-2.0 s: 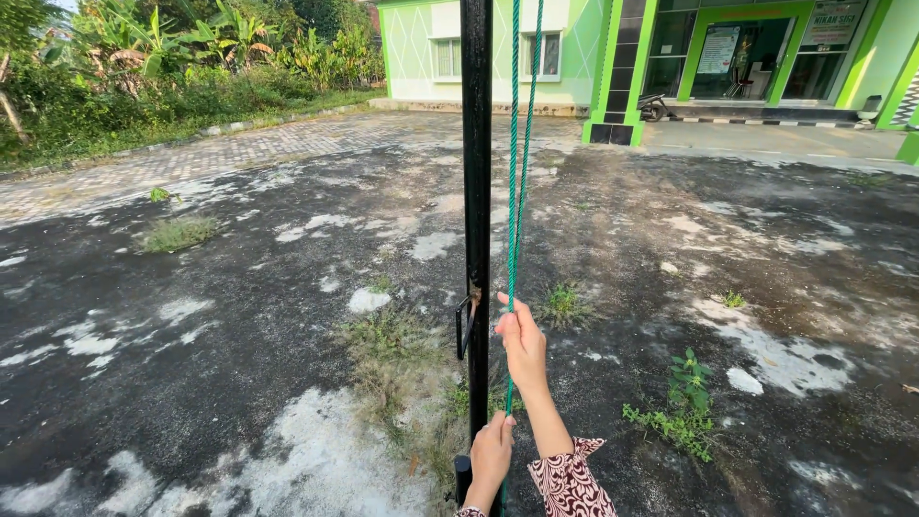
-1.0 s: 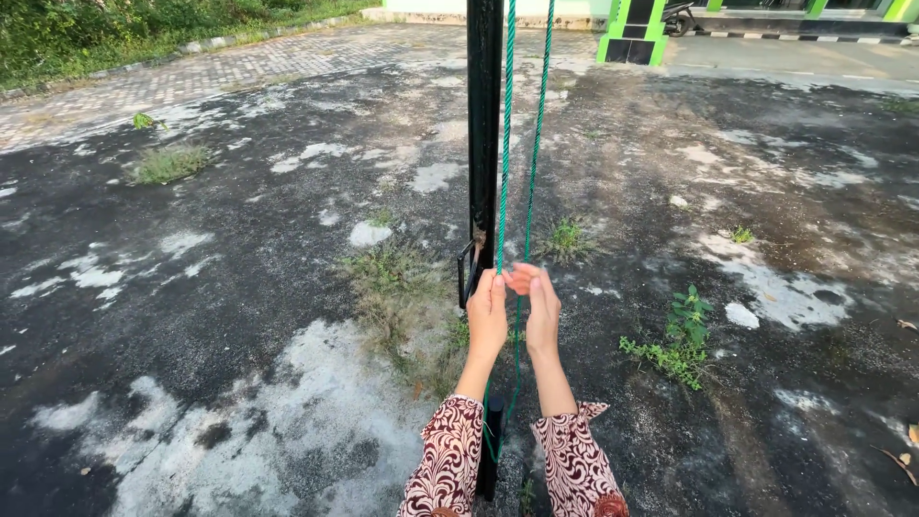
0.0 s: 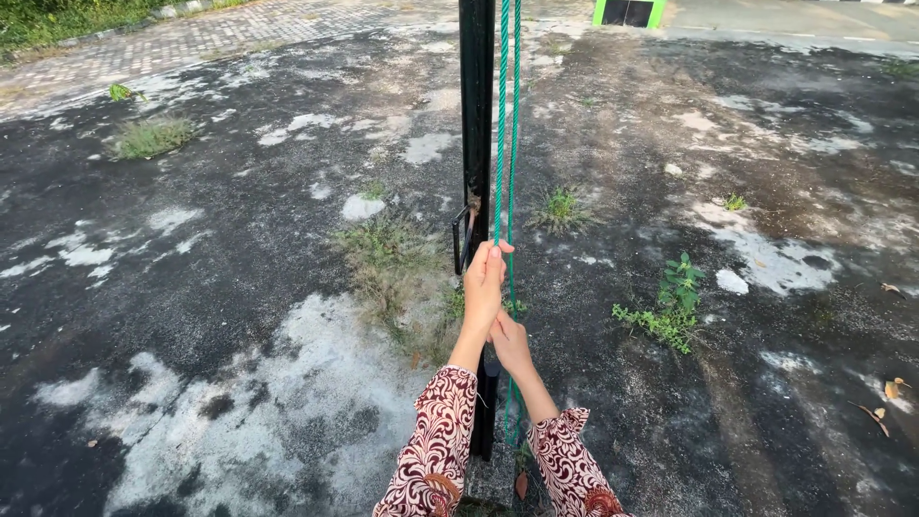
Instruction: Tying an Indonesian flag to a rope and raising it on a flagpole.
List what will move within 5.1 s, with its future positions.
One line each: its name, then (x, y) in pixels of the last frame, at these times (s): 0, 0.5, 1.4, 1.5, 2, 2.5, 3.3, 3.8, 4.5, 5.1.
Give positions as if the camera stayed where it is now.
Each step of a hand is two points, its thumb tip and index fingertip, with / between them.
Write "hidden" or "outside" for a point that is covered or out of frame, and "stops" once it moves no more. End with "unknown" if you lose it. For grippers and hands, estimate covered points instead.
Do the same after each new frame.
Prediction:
green rope: (498, 233) (511, 248) (505, 208) (508, 210) (515, 217) (515, 228) (509, 194) (513, 197) (517, 214) (518, 227)
left hand: (496, 247)/(508, 246) (507, 271)/(514, 278) (504, 218)/(516, 219) (504, 223)/(514, 225) (513, 237)/(519, 238) (516, 241)/(521, 243) (505, 235)/(506, 227) (510, 242)/(507, 233) (505, 257)/(509, 244) (485, 284)/(490, 281)
right hand: (492, 312)/(488, 304) (524, 154)/(504, 137) (505, 283)/(497, 277) (513, 265)/(501, 261) (529, 167)/(499, 157) (537, 162)/(549, 141) (505, 202)/(493, 212) (510, 209)/(497, 218) (501, 222)/(492, 229) (504, 238)/(502, 240)

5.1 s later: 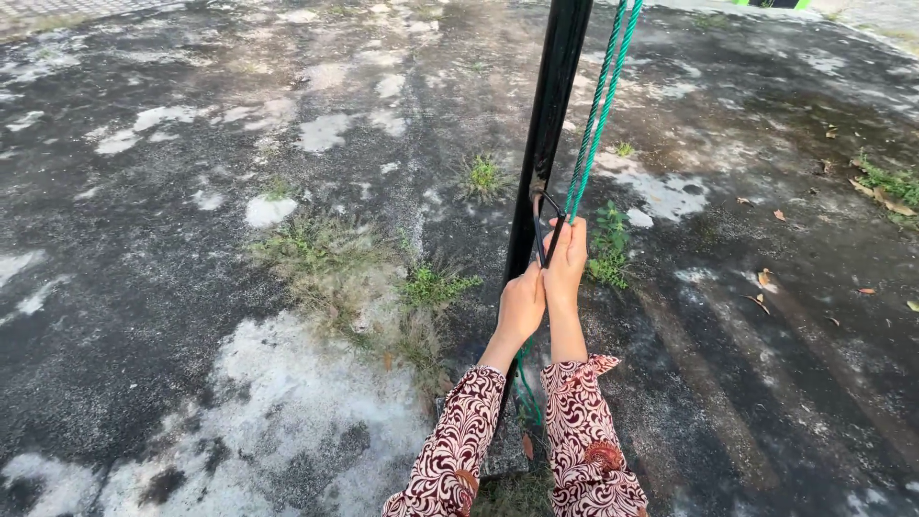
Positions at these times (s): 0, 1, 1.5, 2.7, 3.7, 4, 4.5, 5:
green rope: (572, 210) (543, 245) (546, 238) (507, 236) (557, 234) (536, 233) (574, 183) (560, 215)
left hand: (545, 274)/(544, 269) (504, 267)/(511, 261) (535, 249)/(544, 251) (493, 248)/(493, 255) (515, 251)/(525, 256) (531, 252)/(535, 266) (532, 207)/(549, 206) (522, 246)/(540, 247)
right hand: (565, 223)/(558, 226) (519, 255)/(531, 244) (511, 289)/(517, 274) (554, 286)/(562, 289) (521, 284)/(531, 295) (508, 288)/(524, 286) (587, 177)/(602, 176) (520, 246)/(534, 250)

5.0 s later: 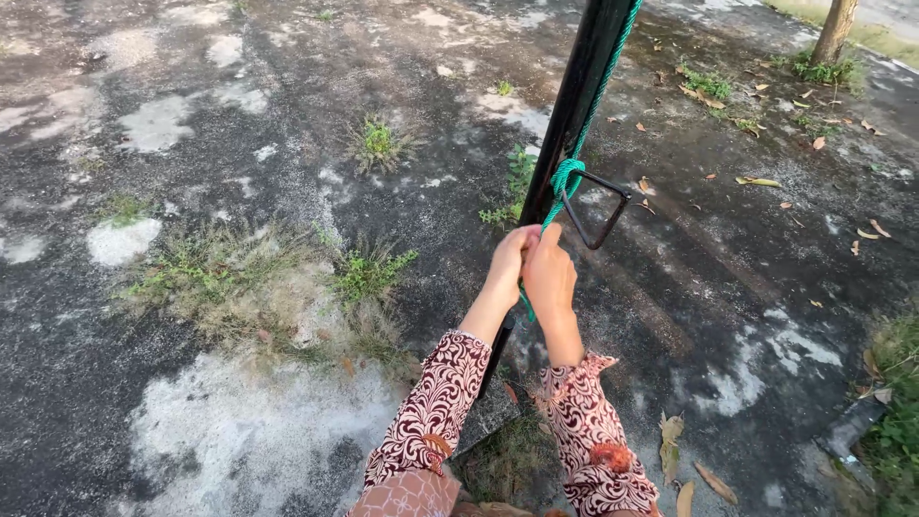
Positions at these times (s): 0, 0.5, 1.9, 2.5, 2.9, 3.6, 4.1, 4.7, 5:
green rope: (561, 190) (576, 186) (575, 173) (563, 175) (571, 174) (583, 160) (568, 160) (581, 120) (579, 124)
left hand: (519, 229)/(535, 225) (528, 230)/(566, 245) (517, 173)/(525, 168) (539, 105)/(562, 118) (555, 155)/(551, 145) (571, 162)/(579, 140) (563, 144)/(554, 135) (561, 117)/(557, 93) (572, 106)/(557, 88)
right hand: (536, 234)/(548, 234) (586, 195)/(597, 185) (610, 110)/(604, 118) (556, 104)/(547, 108) (627, 113)/(619, 105) (589, 147)/(592, 128) (574, 130)/(586, 119) (566, 131)/(587, 79) (567, 135)/(593, 82)

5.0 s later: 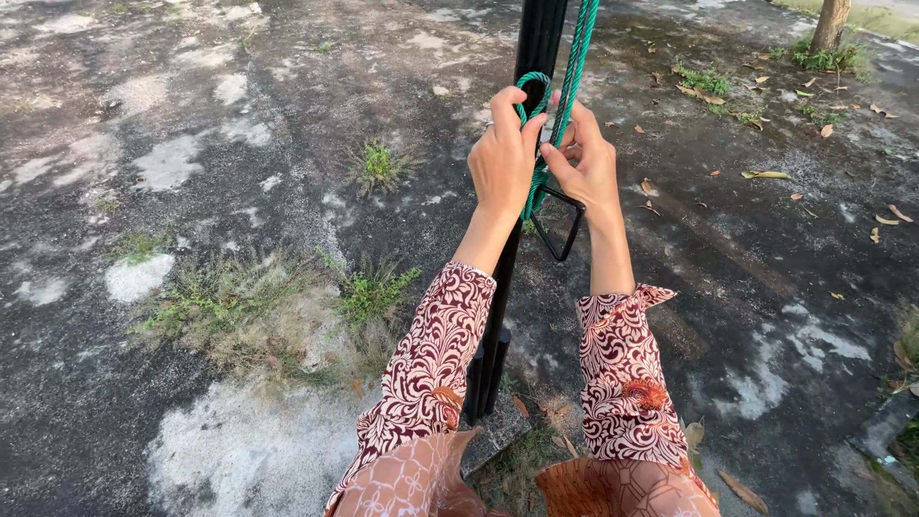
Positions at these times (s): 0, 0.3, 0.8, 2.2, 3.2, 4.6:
green rope: (553, 135) (556, 139) (558, 163) (550, 180) (547, 185) (524, 186)
left hand: (543, 118)/(526, 102) (549, 124)/(523, 94) (557, 136)/(563, 124) (514, 168)/(509, 146) (531, 161)/(509, 130) (496, 176)/(497, 159)
right hand: (543, 147)/(563, 93) (546, 148)/(568, 88) (577, 154)/(576, 132) (639, 196)/(634, 174) (566, 168)/(569, 151) (572, 197)/(573, 187)

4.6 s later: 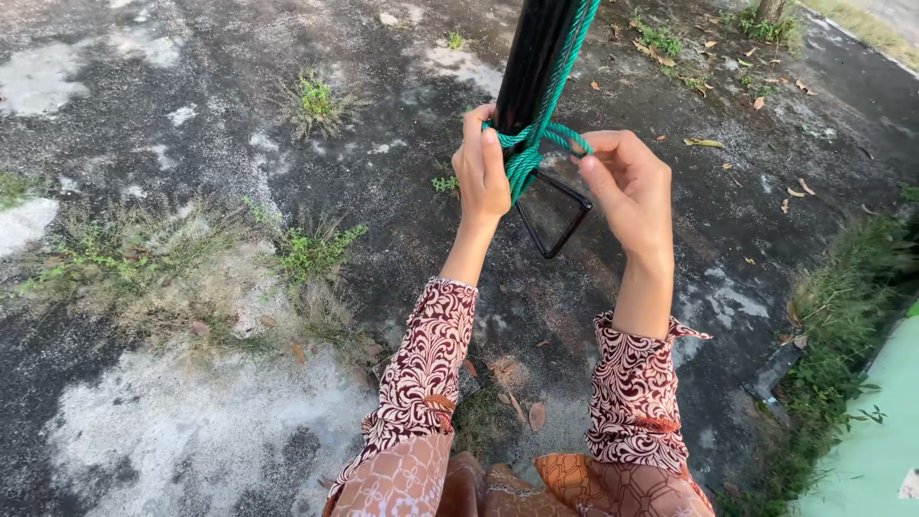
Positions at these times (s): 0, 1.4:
green rope: (528, 144) (550, 142)
left hand: (498, 131)/(495, 110) (459, 181)/(467, 135)
right hand: (583, 158)/(584, 147) (653, 207)/(609, 170)

